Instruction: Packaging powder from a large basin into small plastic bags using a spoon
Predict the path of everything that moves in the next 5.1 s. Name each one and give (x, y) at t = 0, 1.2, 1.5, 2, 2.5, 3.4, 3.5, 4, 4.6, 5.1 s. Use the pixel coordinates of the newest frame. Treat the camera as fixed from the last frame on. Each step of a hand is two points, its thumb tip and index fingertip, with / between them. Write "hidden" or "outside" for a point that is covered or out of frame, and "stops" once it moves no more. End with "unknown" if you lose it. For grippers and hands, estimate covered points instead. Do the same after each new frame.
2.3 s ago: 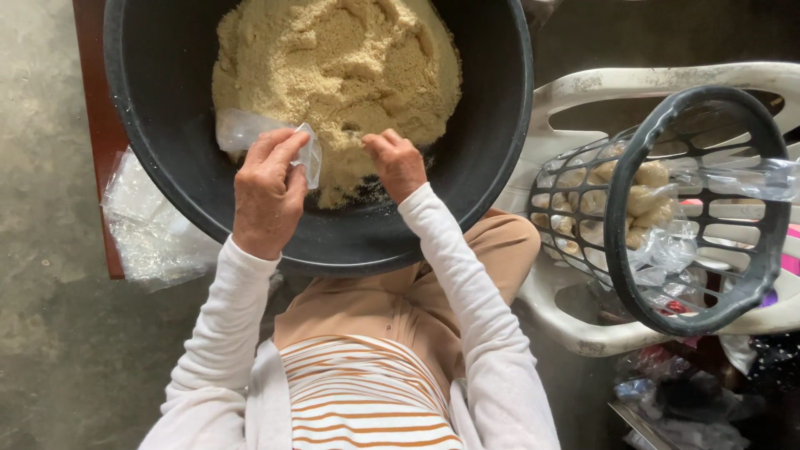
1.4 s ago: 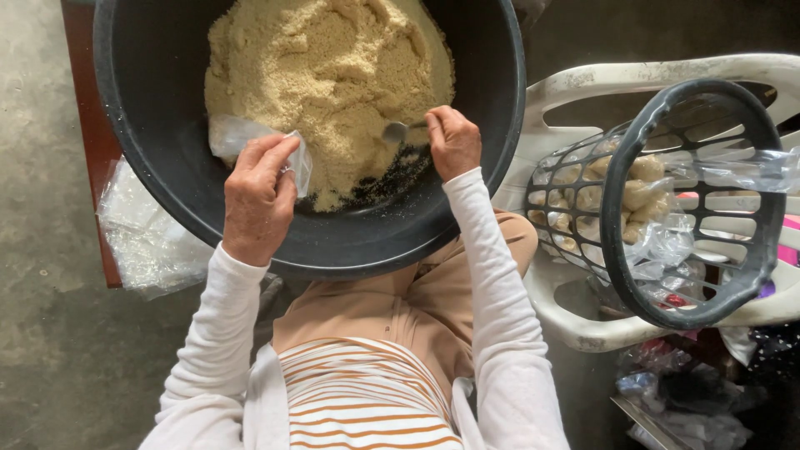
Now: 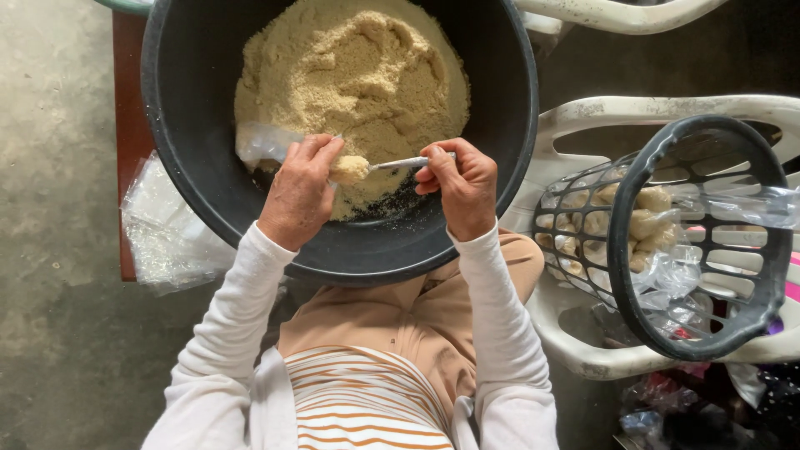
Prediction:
metal spoon: (385, 165) (380, 150) (397, 206) (393, 143) (445, 153) (440, 141) (405, 152) (364, 153) (381, 181) (385, 149)
small clear plastic bag: (272, 146) (205, 117) (187, 116) (187, 152) (196, 147) (216, 161) (222, 161) (226, 155) (188, 127) (238, 127)
left hand: (318, 183)/(340, 144) (174, 140)/(145, 58) (149, 137)/(107, 59) (152, 179)/(107, 130) (171, 175)/(124, 123) (199, 190)/(161, 139) (206, 188)/(173, 138) (214, 186)/(185, 132) (163, 148)/(121, 83) (234, 158)/(224, 94)
right hand: (432, 148)/(423, 155) (415, 159)/(410, 152) (424, 179)/(418, 187) (431, 133)/(423, 138) (466, 139)/(465, 143) (459, 147)/(455, 142) (419, 161)/(416, 156) (388, 145)/(384, 150) (409, 154)/(401, 158) (402, 154)/(399, 149)

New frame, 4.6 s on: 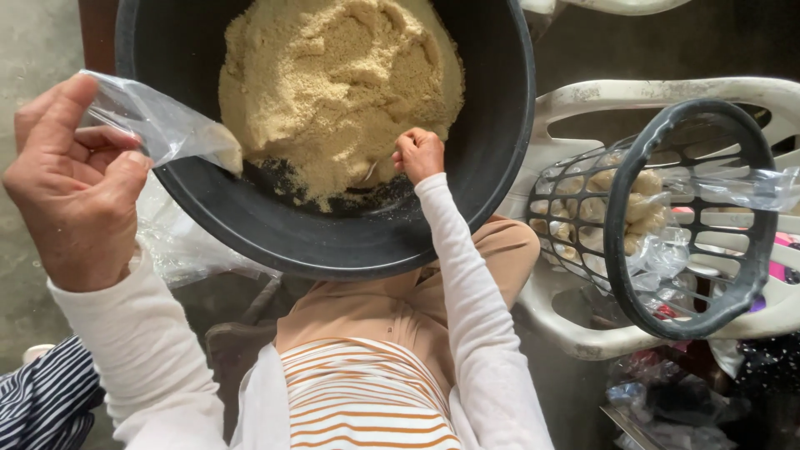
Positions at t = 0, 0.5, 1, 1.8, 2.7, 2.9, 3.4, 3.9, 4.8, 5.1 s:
metal spoon: (374, 171) (377, 138) (392, 140) (423, 164) (389, 163) (386, 160) (391, 157) (419, 166) (311, 144) (340, 132)
small clear plastic bag: (169, 125) (223, 123) (251, 146) (298, 159) (288, 163) (290, 164) (293, 165) (286, 162) (274, 148) (197, 121)
left hand: (142, 149)/(90, 78) (220, 157)/(206, 88) (247, 183)/(229, 118) (304, 185)/(302, 137) (314, 187)/(327, 166) (319, 186)/(330, 163) (320, 190)/(332, 163) (337, 185)/(349, 148) (263, 172)/(255, 116) (175, 133)/(135, 52)
right hand: (401, 143)/(393, 147) (396, 144)/(392, 138) (409, 138)/(405, 138) (447, 146)/(442, 151) (404, 147)/(399, 145) (422, 145)/(415, 146) (410, 144)/(403, 148) (473, 152)/(465, 153) (380, 142)/(369, 137) (379, 122)/(373, 126)

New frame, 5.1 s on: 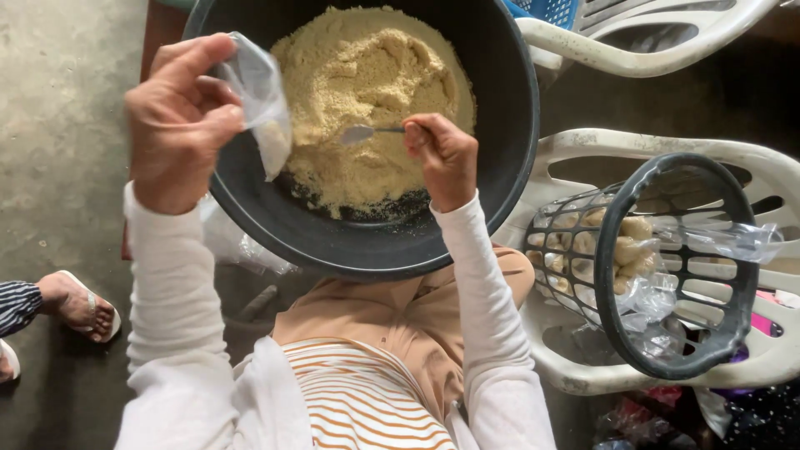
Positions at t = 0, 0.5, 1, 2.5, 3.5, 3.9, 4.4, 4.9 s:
small clear plastic bag: (262, 103) (297, 113) (329, 158) (559, 269) (511, 260) (508, 305) (764, 355) (721, 242)
left hand: (242, 110)/(228, 41) (278, 132)/(285, 67) (294, 172)/(297, 115) (529, 304)/(531, 311) (483, 307)/(487, 297) (460, 337)/(457, 327) (483, 291)/(488, 247) (464, 268)/(465, 234)
right hand: (406, 127)/(401, 130) (384, 138)/(382, 136) (332, 162)/(344, 154) (600, 338)/(581, 297) (550, 323)/(560, 313) (520, 334)/(518, 306) (785, 358)/(724, 327) (724, 232)/(698, 238)

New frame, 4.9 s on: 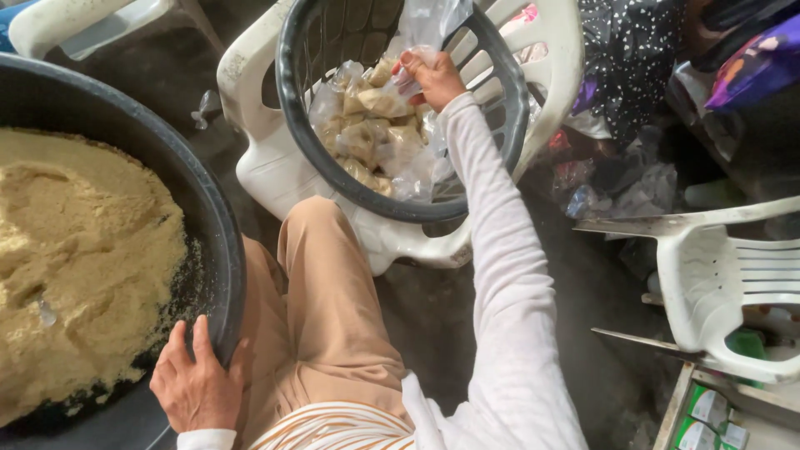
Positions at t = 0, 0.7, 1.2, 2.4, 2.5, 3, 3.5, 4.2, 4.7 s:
small clear plastic bag: (412, 60) (363, 46) (343, 46) (286, 81) stops
left hand: (243, 337)/(200, 319) (237, 331)/(203, 316) (234, 335)/(201, 322) (167, 430)/(107, 424) outside outside (105, 448)/outside outside outside
right hand: (402, 50)/(397, 74) (352, 56)/(353, 73) (329, 86)/(336, 89) (91, 325)/(81, 316) (101, 449)/outside outside outside outside outside

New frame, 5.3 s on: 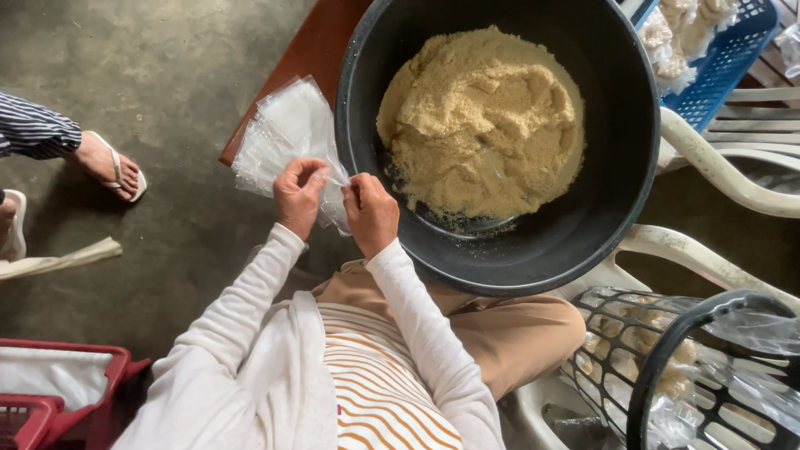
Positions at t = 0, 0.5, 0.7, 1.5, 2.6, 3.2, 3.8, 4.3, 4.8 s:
metal spoon: (490, 154) (490, 154) (490, 154) (503, 164) (502, 164) (509, 178) (493, 198) (508, 193) (517, 199)
small clear plastic bag: (328, 188) (325, 183) (334, 186) (354, 164) (464, 79) (437, 74) (431, 113) (424, 123) (424, 126)
left hand: (326, 169)/(324, 164) (306, 152)/(308, 146) (326, 162)/(323, 153) (336, 148)/(351, 150) (456, 56)/(467, 44) (464, 121)/(485, 121) (435, 152)/(445, 151) (438, 172)/(447, 169) (439, 181)/(457, 172)
right hand: (344, 187)/(353, 187) (350, 238)/(344, 206) (319, 227)/(317, 201) (481, 190)/(499, 178) (515, 160)/(509, 160) (537, 185)/(534, 183) (518, 191)/(512, 191) (545, 200)/(535, 199) (558, 207)/(548, 207)

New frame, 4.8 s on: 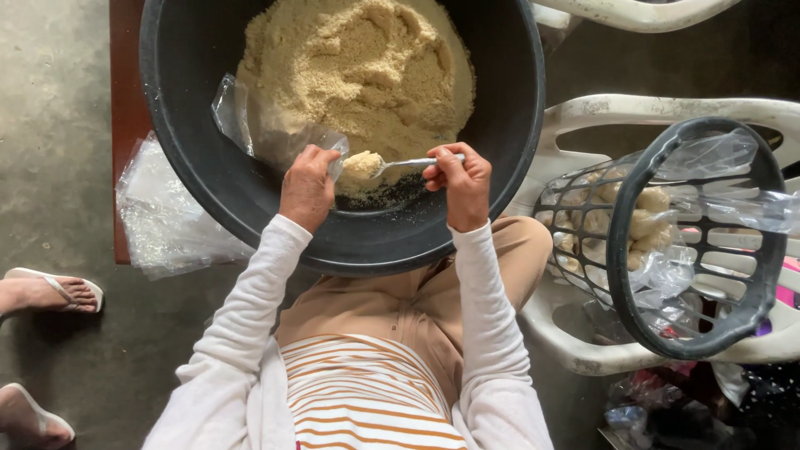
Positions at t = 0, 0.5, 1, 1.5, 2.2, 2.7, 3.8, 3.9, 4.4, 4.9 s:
metal spoon: (394, 164) (359, 171) (403, 155) (379, 156) (411, 171) (415, 146) (409, 174) (389, 197) (401, 190) (404, 165)
small clear plastic bag: (275, 131) (273, 136) (305, 161) (288, 167) (292, 170) (297, 170) (270, 166) (262, 169) (242, 170) (274, 173)
left hand: (326, 175)/(337, 157) (335, 182)/(341, 154) (297, 178)/(305, 143) (275, 187)/(275, 145) (282, 189)/(281, 150) (287, 188)/(286, 149) (252, 188)/(252, 148) (238, 192)/(240, 148) (212, 195)/(215, 152) (255, 194)/(261, 153)
right hand: (439, 149)/(431, 153) (378, 159)/(372, 166) (441, 141)/(435, 146) (418, 139)/(413, 141) (426, 152)/(421, 152) (443, 132)/(437, 134) (439, 149)/(434, 154) (415, 167)/(410, 171) (435, 159)/(427, 166) (425, 149)/(420, 150)

